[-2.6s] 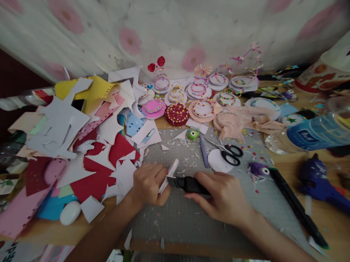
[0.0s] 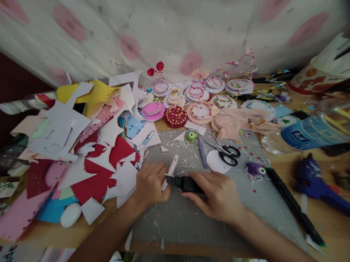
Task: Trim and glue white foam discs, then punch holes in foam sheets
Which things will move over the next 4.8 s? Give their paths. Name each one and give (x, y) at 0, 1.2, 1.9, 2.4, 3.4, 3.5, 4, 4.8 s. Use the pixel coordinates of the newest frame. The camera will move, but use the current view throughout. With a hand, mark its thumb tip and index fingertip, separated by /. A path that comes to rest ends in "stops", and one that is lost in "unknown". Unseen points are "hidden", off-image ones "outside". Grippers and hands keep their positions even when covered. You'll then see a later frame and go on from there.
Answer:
black utility knife: (191, 185) (193, 184) (210, 161) (195, 181) (200, 185) (199, 185) (204, 176) (201, 177)
large white foam disc: (170, 172) (169, 175) (170, 184) (169, 175) (169, 181) (169, 181) (169, 181) (167, 184)
left hand: (170, 176)/(167, 180) (169, 179)/(169, 183) (171, 181)/(169, 187) (170, 178)/(169, 183) (169, 182)/(169, 188) (169, 181)/(169, 187) (169, 182)/(170, 186) (169, 184)/(169, 188)
right hand: (184, 193)/(188, 181) (183, 192)/(191, 185) (199, 164)/(206, 163) (186, 188)/(196, 184) (191, 193)/(199, 188) (189, 195)/(199, 190) (195, 182)/(201, 180) (192, 181)/(199, 181)

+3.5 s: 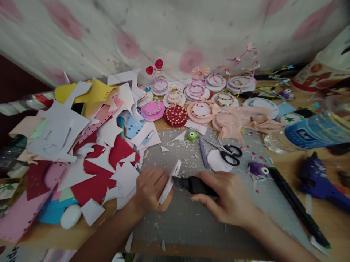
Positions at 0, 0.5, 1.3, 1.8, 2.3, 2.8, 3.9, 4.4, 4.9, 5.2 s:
black utility knife: (200, 186) (206, 177) (202, 178) (238, 178) (259, 241) outside outside stops
large white foam disc: (170, 182) (169, 182) (167, 186) (159, 173) (112, 231) outside (80, 252) (96, 232) outside outside
white foam offcut with curved notches: (126, 180) (126, 180) (126, 180) (126, 180) (126, 180) (126, 180) (135, 195) (193, 152) (187, 162) (189, 164)
left hand: (169, 182)/(170, 188) (169, 184)/(170, 188) (169, 185)/(169, 190) (148, 165)/(157, 161) (95, 240)/(115, 188) outside/(81, 222) (73, 243)/(88, 218) (70, 222)/(103, 196) outside (128, 247)/outside
right hand: (190, 197)/(200, 191) (196, 183)/(202, 180) (193, 182)/(200, 182) (209, 159)/(216, 155) unknown

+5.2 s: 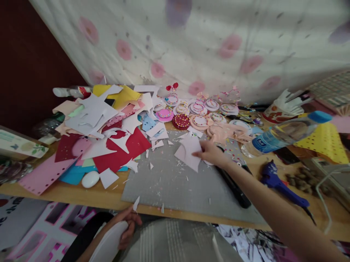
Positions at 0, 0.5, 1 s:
large white foam disc: (109, 243) (113, 249) hidden
white foam offcut with curved notches: (189, 152) (178, 165) (229, 193)
left hand: (134, 206)/(141, 225) (139, 213)/(146, 224) unknown
right hand: (193, 154)/(194, 153) (183, 165)/(186, 166) (230, 192)/(232, 191)

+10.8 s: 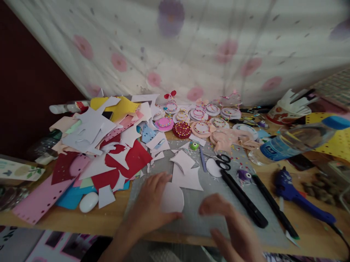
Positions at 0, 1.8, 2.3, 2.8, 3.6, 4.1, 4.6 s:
large white foam disc: (172, 199) (167, 192) (167, 192) (167, 192) (167, 192) (167, 192) (182, 179)
yellow foam sheet with punched edges: (118, 108) (118, 108) (115, 106) (62, 41) (140, 207) (134, 207) hidden
left hand: (176, 212)/(172, 177) (102, 129)/(107, 121) (104, 96)/(106, 102) outside/(23, 33) outside/(169, 222) (178, 254)/(173, 203) unknown
right hand: (207, 216)/(199, 202) (196, 191)/(193, 181) unknown

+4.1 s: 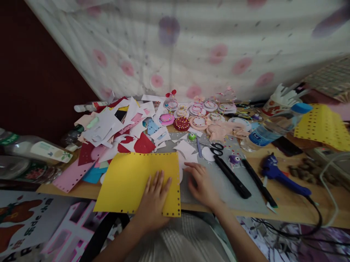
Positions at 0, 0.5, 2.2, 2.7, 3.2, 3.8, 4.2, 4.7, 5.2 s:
large white foam disc: (181, 167) (179, 159) (183, 178) (184, 176) (185, 174) (193, 171) (211, 163) (186, 182) (190, 182)
yellow foam sheet with punched edges: (141, 183) hidden (160, 173) (74, 132) (103, 113) (110, 126) (159, 182) (170, 183) (170, 183)
right hand: (191, 180)/(183, 172) (180, 170)/(184, 152) (187, 188)/(189, 170) (189, 185)/(192, 167) (190, 185)/(193, 165) (198, 181)/(205, 164) (220, 177)/(218, 163) (192, 194)/(192, 171) (197, 193)/(196, 171)

